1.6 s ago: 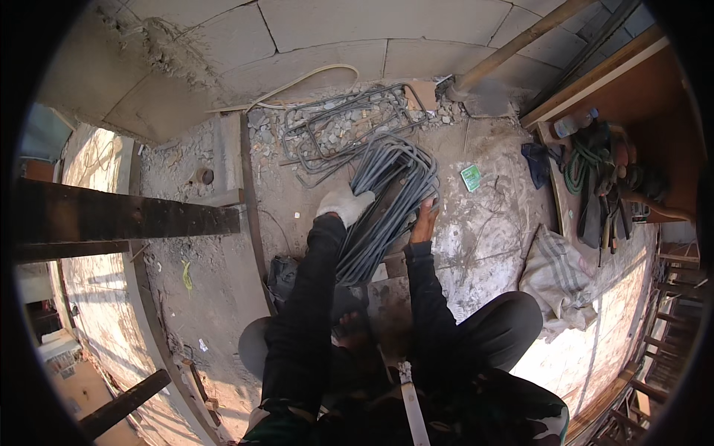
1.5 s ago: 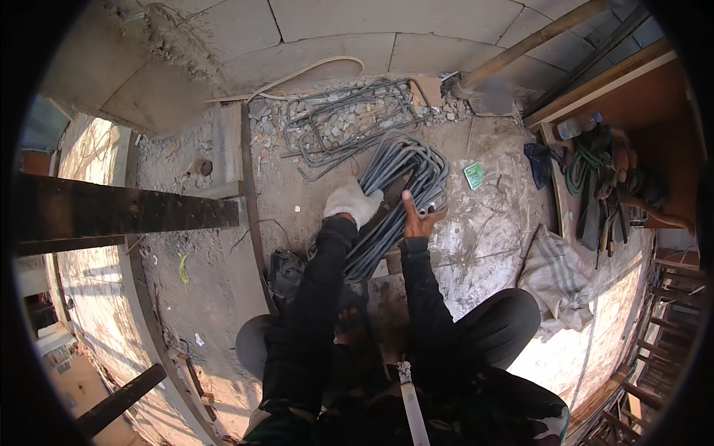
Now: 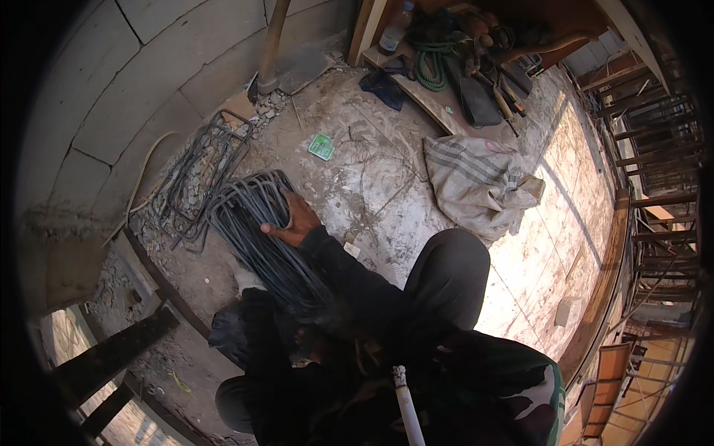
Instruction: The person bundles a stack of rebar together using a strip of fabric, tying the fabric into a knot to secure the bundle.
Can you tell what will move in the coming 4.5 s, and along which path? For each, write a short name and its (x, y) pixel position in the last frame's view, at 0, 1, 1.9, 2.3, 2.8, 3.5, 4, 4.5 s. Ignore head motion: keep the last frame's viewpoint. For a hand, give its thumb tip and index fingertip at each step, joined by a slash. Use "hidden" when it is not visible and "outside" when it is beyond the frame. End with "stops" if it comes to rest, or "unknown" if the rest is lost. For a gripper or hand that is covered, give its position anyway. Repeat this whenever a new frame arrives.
stack of gray rectangular rebar stirrups: (266, 240) (288, 232) (290, 206) (297, 204) (300, 221) (308, 230) stops
long cream-colored strip: (143, 169) (143, 169) (143, 169) (143, 169) (143, 169) (143, 169) (149, 159) (87, 142)
left hand: (229, 252)/(247, 238) (268, 218)/(262, 237) (251, 223)/(267, 221) (268, 216)/(277, 226) (255, 238)/(266, 232) (187, 154)/(191, 156) (155, 133)/(163, 126) (78, 169)/(89, 160)
right hand: (270, 216)/(295, 188) (316, 191)/(315, 200) (279, 203)/(275, 213) (292, 190)/(285, 202) (295, 204)/(300, 211) (273, 257)/(292, 222) (274, 267)/(286, 229) (267, 257)/(283, 217)

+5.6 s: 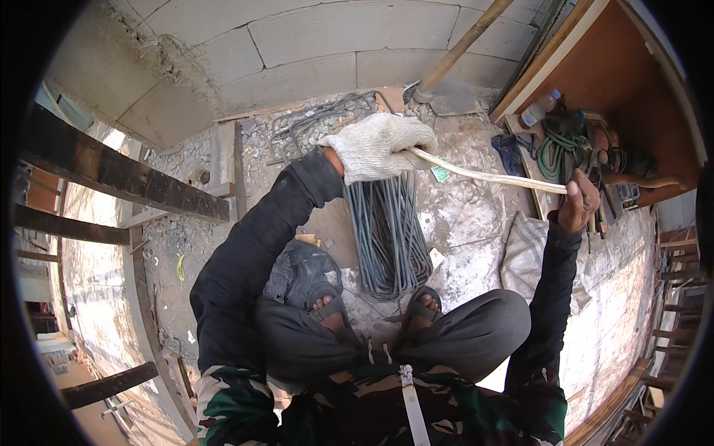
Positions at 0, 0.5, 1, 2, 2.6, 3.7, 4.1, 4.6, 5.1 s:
long cream-colored strip: (485, 176) (451, 202) (488, 231) (458, 201) (456, 213) (482, 233) (401, 216) (446, 274) (441, 274)
left hand: (428, 164)/(431, 140) (436, 200)/(448, 181) (337, 154)/(334, 146) (347, 181)/(354, 190) (355, 166)/(361, 165) (373, 151)/(365, 161) (376, 153)/(369, 158) (377, 150)/(387, 153) (364, 144)/(373, 154)
right hand: (574, 184)/(579, 187) (474, 198)/(462, 207) (431, 251)/(446, 248) (393, 242)/(395, 229) (389, 246)/(395, 238) (402, 239)/(407, 235) (406, 238)/(411, 227) (399, 266)/(403, 251) (397, 265)/(406, 246)

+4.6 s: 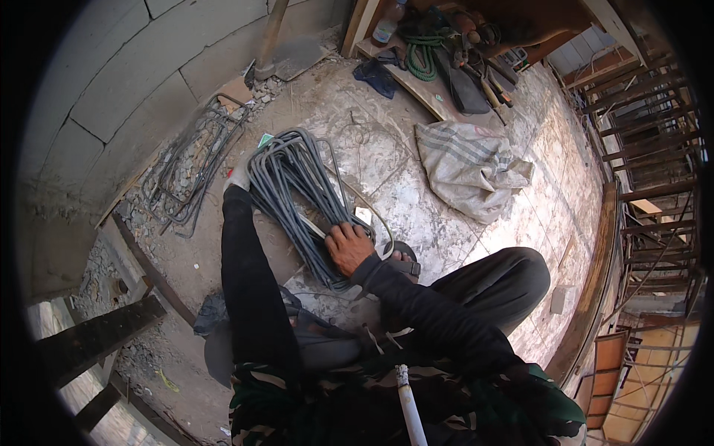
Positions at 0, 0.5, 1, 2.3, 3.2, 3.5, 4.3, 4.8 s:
stack of gray rectangular rebar stirrups: (307, 204) (307, 204) (307, 204) (307, 204) (307, 204) (307, 204) (307, 204) (298, 260)
long cream-colored strip: (385, 229) (382, 230) (397, 203) (322, 181) (278, 176) (297, 168) (318, 212) (374, 223)
left hand: (253, 154)/(265, 150) (238, 156)/(252, 160) (250, 156)/(255, 166) (237, 168)/(248, 172) (253, 167)/(251, 175) (272, 162)/(255, 166) (229, 138)/(234, 140) (87, 175)/(98, 181)
right hand: (338, 250)/(331, 234) (336, 250)/(331, 228) (325, 233)/(320, 217) (350, 241)/(358, 237) (310, 230)/(312, 208) (310, 225)/(317, 217) (321, 170)/(318, 196) (466, 78)/(430, 136)

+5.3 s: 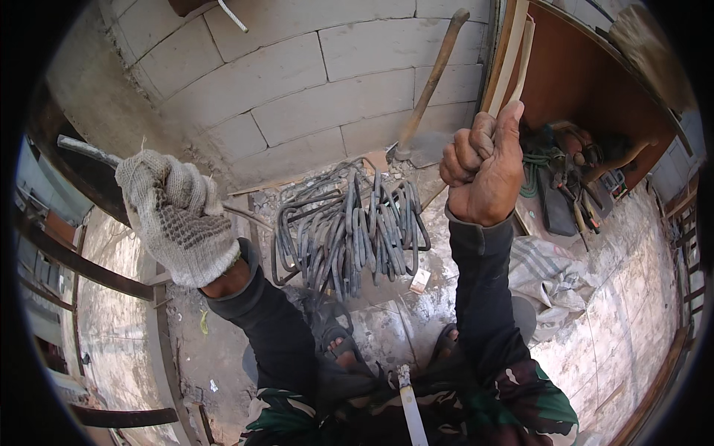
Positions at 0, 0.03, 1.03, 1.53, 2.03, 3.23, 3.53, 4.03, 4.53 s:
stack of gray rectangular rebar stirrups: (351, 232) (355, 227) (412, 240) (412, 243) (412, 250) (408, 250) (408, 244) (411, 246) (404, 244)
long cream-colored strip: (257, 220) (262, 208) (375, 280) (386, 292) (368, 279) (354, 244) (378, 226) (367, 234) (418, 244)
left hand: (148, 165)/(160, 169) (151, 152)/(164, 160) (333, 259)/(340, 267) (336, 258)/(341, 257) (326, 244)/(332, 242) (366, 250)/(362, 258) (389, 238)/(395, 254) (379, 240)/(390, 250) (417, 264)/(391, 256)
right hand: (524, 111)/(490, 156) (525, 103)/(492, 146) (494, 253)/(481, 272) (482, 223)/(472, 247) (476, 228)/(470, 253) (453, 239)/(453, 243) (441, 236)/(437, 257) (441, 229)/(439, 251) (427, 239)/(439, 245)

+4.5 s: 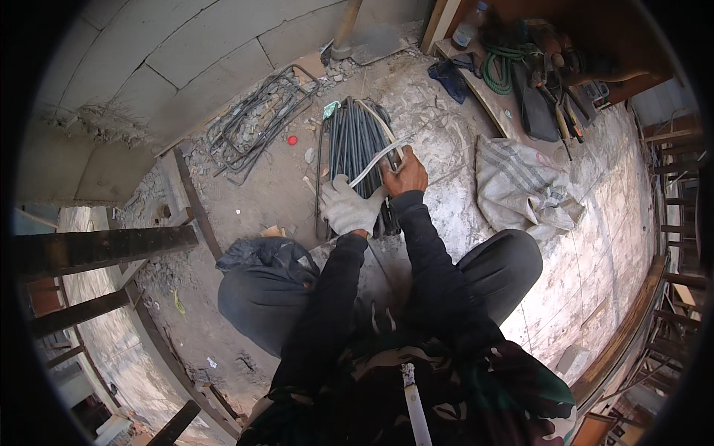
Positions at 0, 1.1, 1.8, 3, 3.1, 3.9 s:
stack of gray rectangular rebar stirrups: (357, 162) (365, 163) (365, 163) (368, 171) (365, 170) (365, 161)
long cream-colored strip: (374, 162) (388, 170) (391, 172) (292, 189) (299, 186) (392, 168)
left hand: (377, 187)/(342, 181) (378, 190)/(354, 189) (375, 191)/(350, 191) (307, 176)/(323, 178) (312, 174)/(328, 177) (406, 184)/(402, 190)
right hand: (384, 154)/(400, 159) (399, 170)/(419, 171) (419, 192)/(413, 183) (424, 132)/(425, 167) (412, 135)/(414, 169) (368, 159)/(375, 142)

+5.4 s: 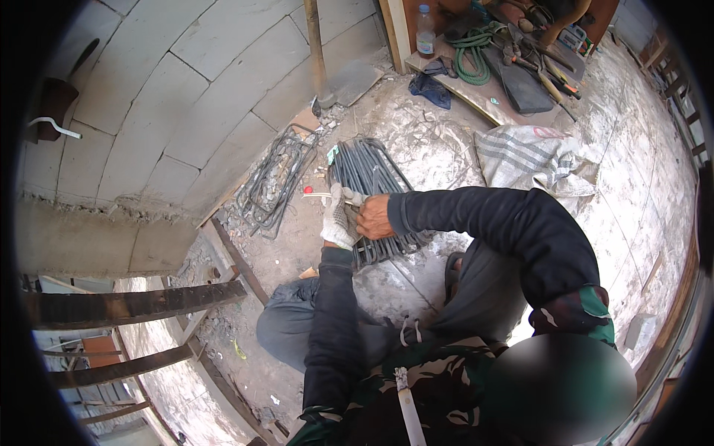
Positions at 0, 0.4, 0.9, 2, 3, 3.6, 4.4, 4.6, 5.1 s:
long cream-colored strip: (346, 202) (375, 216) (366, 223) (370, 222) (371, 220) (369, 223) (372, 222) (376, 220) (387, 212)
left hand: (338, 186)/(349, 191) (310, 216)/(330, 228) (300, 236)/(317, 229) (297, 242)/(305, 241) (372, 228)/(362, 229) (375, 229)/(360, 224) (379, 225)/(361, 219) (378, 222)/(357, 211) (376, 217)/(367, 204)
right hand: (373, 227)/(374, 220) (404, 188)/(401, 179) (385, 193)/(382, 189) (379, 220)/(373, 217) (347, 175)/(324, 167) (337, 199)/(341, 195) (357, 189)/(354, 189) (363, 198)/(367, 199) (375, 206)/(374, 193)

